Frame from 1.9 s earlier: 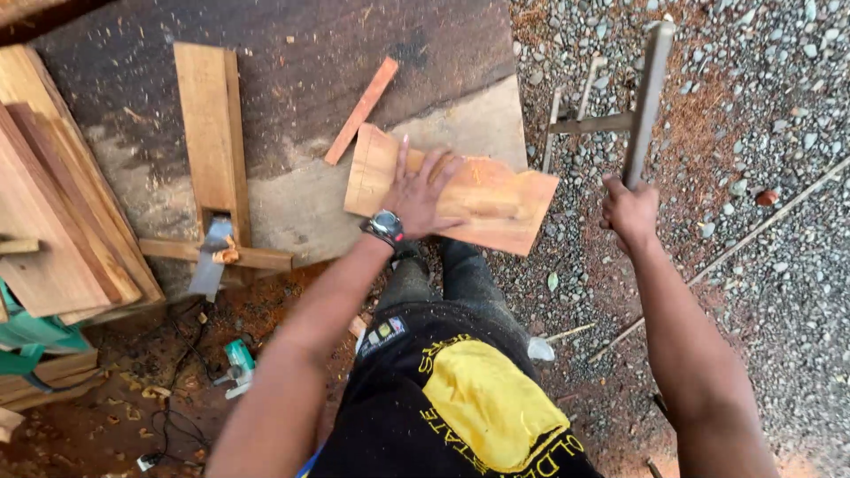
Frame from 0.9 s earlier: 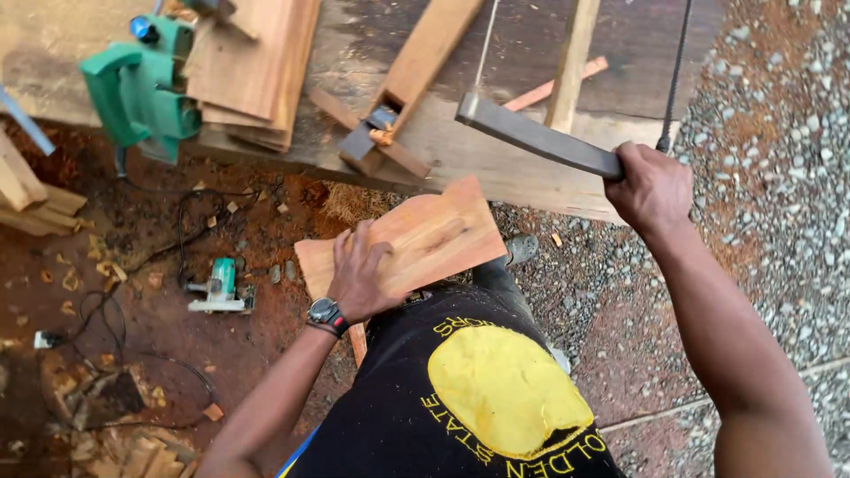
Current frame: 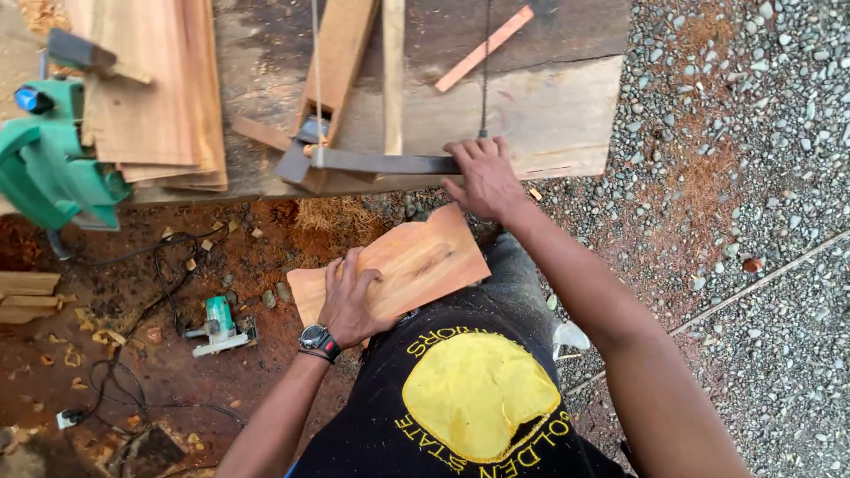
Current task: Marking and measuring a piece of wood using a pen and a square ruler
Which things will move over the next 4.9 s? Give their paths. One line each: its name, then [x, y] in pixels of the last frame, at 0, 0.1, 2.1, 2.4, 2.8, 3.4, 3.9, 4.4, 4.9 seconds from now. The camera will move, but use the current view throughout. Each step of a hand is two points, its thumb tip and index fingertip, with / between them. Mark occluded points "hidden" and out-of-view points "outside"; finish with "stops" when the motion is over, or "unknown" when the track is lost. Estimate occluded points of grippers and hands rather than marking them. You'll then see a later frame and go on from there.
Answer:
wooden board with a curved edge: [396, 271] [427, 265] [551, 91] [573, 97] [581, 108] [580, 113] [572, 111] [592, 103] [592, 103]
frame saw: [393, 73] [398, 73] hidden [409, 55] stops
thin reddish wood strip: [485, 49] [485, 49] [485, 49] [485, 49] [485, 49] [447, 59] [520, 179] [479, 180] [287, 115]
small wood block: [535, 194] [535, 194] [545, 169] [623, 134] hidden hidden hidden hidden [367, 178]
left hand: [401, 319]/[379, 281] [428, 313]/[413, 269] [587, 144]/[583, 95] [615, 137]/[578, 107] [502, 45]/[491, 19] [428, 85]/[428, 66] [529, 194]/[510, 200] [521, 186]/[508, 183] [78, 216]/[90, 219]
right hand: [444, 183]/[445, 148] [455, 174]/[457, 140] [557, 164]/[562, 163] [632, 131]/[637, 120] [632, 121]/[625, 128] [617, 117]/[622, 143] [644, 72]/[673, 52] [553, 155]/[535, 143] [363, 179]/[368, 171]

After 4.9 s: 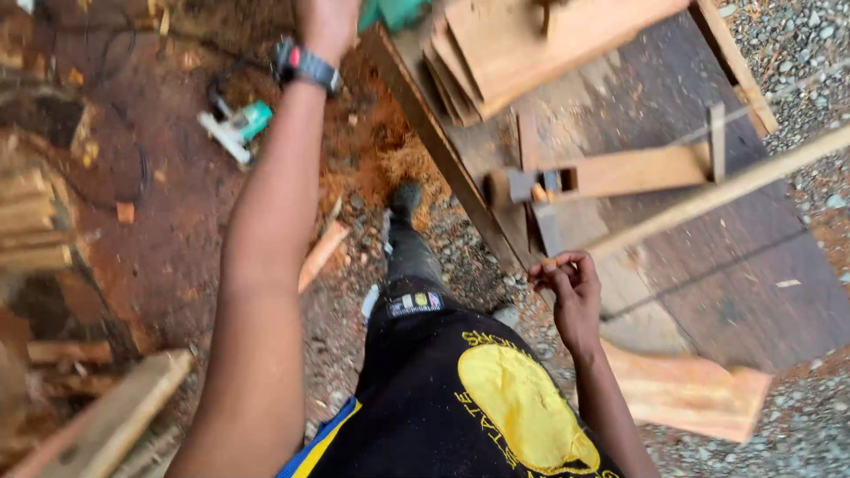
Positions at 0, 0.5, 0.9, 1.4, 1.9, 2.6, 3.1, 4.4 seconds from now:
wooden board with a curved edge: [677, 393] [677, 393] [677, 393] [677, 393] [644, 372] [637, 371] [640, 370] [664, 390]
frame saw: [717, 197] [717, 197] [717, 197] [717, 197] [717, 197] [619, 211] [622, 211] [624, 219]
thin reddish wood strip: [562, 167] outside outside [637, 316] [612, 317] [562, 297] [571, 293] [627, 361]
small wood block: [549, 267] [510, 248] [515, 271] hidden hidden hidden hidden hidden
ballpoint pen: hidden outside outside [635, 341] [737, 429] [666, 465] [667, 458] [637, 414]
right hand: [549, 266]/[557, 267] [515, 250]/[515, 246] [510, 263]/[509, 267] [649, 334]/[648, 326] [738, 427]/[748, 427] [656, 445]/[657, 462] [658, 441]/[669, 453] [625, 409]/[629, 408]

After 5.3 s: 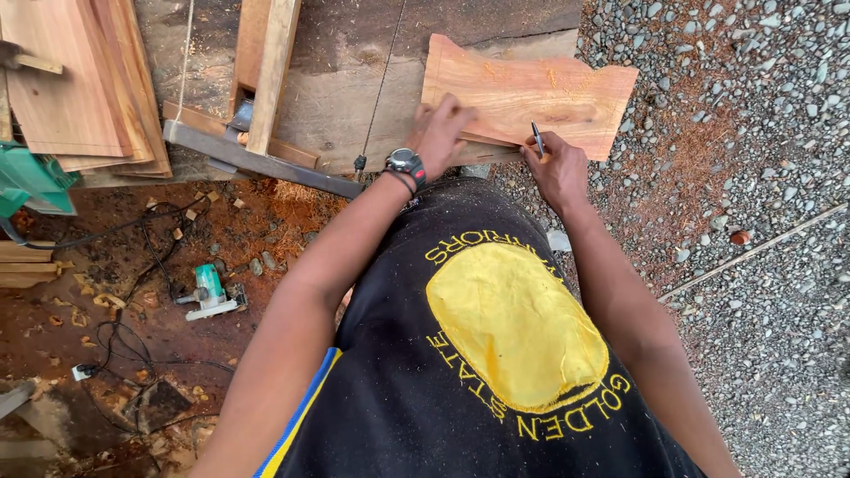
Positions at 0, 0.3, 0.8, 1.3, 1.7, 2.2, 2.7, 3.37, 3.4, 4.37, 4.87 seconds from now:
thin reddish wood strip: [475, 134] [478, 138] [480, 142] [478, 140] [479, 141] [481, 142] [482, 141] [481, 141] [481, 141] [484, 139] [496, 137]
small wood block: hidden hidden hidden hidden hidden hidden hidden hidden hidden [582, 12] outside
ballpoint pen: [538, 139] [537, 140] [544, 141] [543, 140] [544, 140] [545, 142] [544, 141] [542, 142] [543, 142] [577, 30] [543, 6]
left hand: [465, 142]/[479, 117] [432, 136]/[430, 128] [435, 136]/[432, 130] [427, 136]/[428, 127] [432, 136]/[432, 130] [432, 135]/[432, 131] [430, 136]/[431, 131] [429, 136]/[431, 130] [429, 136]/[431, 130] [449, 146]/[453, 132] [493, 164]/[499, 136]
right hand: [520, 150]/[527, 145] [526, 152]/[527, 146] [531, 155]/[530, 150] [533, 152]/[532, 147] [532, 154]/[533, 146] [533, 154]/[533, 148] [532, 153]/[533, 148] [531, 153]/[531, 148] [531, 153]/[532, 148] [568, 19]/[571, 4] unknown

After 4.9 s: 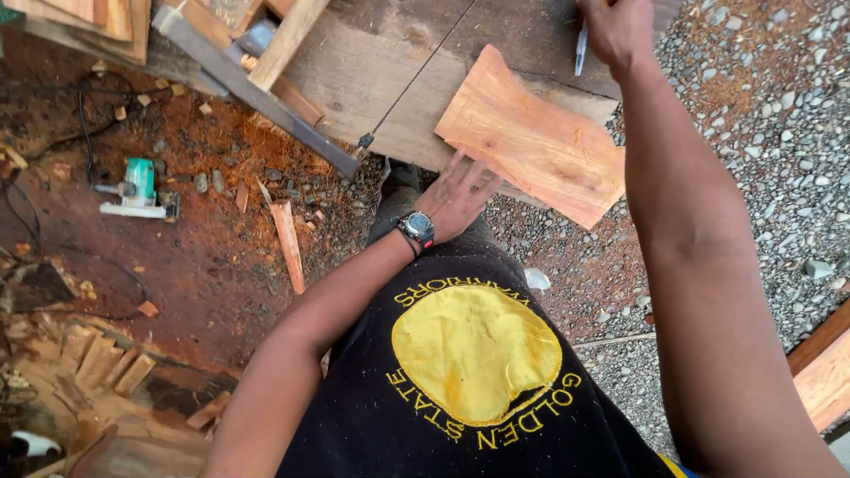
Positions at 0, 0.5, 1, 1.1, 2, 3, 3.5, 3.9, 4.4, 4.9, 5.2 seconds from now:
small wood block: [613, 71] [604, 44] [594, 17] stops
ballpoint pen: [592, 75] [571, 35] [522, 38] [498, 86] [524, 184] [525, 193] [523, 188] [521, 185] [523, 182] [508, 135] [502, 120]
left hand: [485, 200]/[501, 177] [481, 203]/[503, 176] [479, 198]/[506, 175] [480, 199]/[507, 175] [482, 195]/[497, 179] [493, 175]/[496, 172] [473, 166]/[482, 166] [473, 166]/[480, 166] [459, 188]/[479, 167] [467, 195]/[487, 167] [467, 197]/[487, 168]

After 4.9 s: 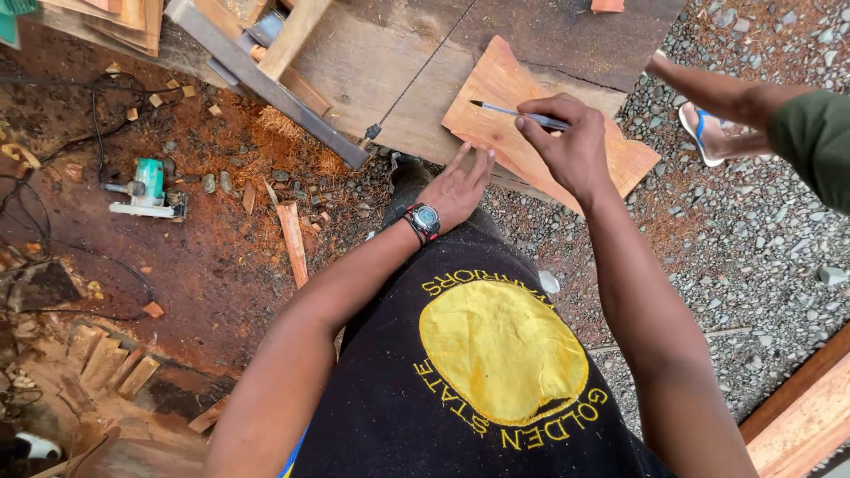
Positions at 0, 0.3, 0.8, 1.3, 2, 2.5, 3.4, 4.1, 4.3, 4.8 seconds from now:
thin reddish wood strip: [497, 165] [499, 163] [497, 163] [498, 160] [500, 155] [500, 158] [496, 160] [532, 65] [584, 39] [598, 16]
ballpoint pen: [521, 116] [515, 99] [482, 113] [482, 115] [544, 157] [561, 184] [595, 214] [657, 266] [650, 280] [664, 320]
left hand: [477, 184]/[498, 154] [477, 185]/[498, 155] [476, 184]/[496, 155] [475, 182]/[496, 153] [474, 182]/[496, 151] [472, 185]/[495, 152] [476, 180]/[491, 150] [525, 91]/[525, 87] [561, 36]/[557, 30] [590, 11]/outside
right hand: [515, 121]/[517, 107] [510, 98]/[509, 90] [478, 114]/[476, 109] [478, 118]/[475, 114] [541, 159]/[537, 155] [558, 188]/[554, 185] [593, 212]/[589, 211] [677, 259]/[657, 259] [673, 275]/[650, 271] [663, 313]/[640, 303]

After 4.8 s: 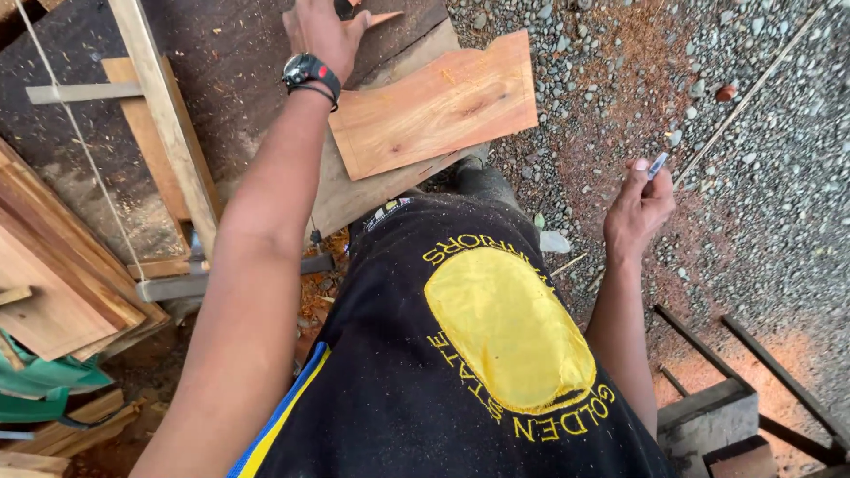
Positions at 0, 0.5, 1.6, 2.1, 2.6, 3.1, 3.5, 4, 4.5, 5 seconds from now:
thin reddish wood strip: [368, 20] [318, 44] hidden hidden hidden hidden hidden hidden hidden hidden
small wood block: hidden hidden [516, 148] [527, 148] [523, 150] [528, 153] [542, 144] [517, 153] stops
ballpoint pen: [656, 166] [714, 142] [529, 130] [546, 132] [543, 132] [549, 132] [570, 115] [545, 128] [549, 134] [557, 130]
left hand: [364, 13]/outside [409, 10]/[405, 30] [507, 155]/[506, 138] [452, 161]/[453, 145] [435, 176]/[432, 167] [472, 173]/[463, 159] [457, 169]/[452, 171] [509, 168]/[503, 146] [504, 159]/[506, 147] [514, 158]/[514, 144]
right hand: [647, 163]/[626, 168] [700, 135]/[683, 154] [525, 142]/[518, 136] [536, 144]/[529, 138] [531, 146]/[526, 138] [536, 147]/[529, 139] [553, 129]/[547, 122] [526, 142]/[521, 138] [533, 152]/[528, 136] [530, 153]/[528, 132]

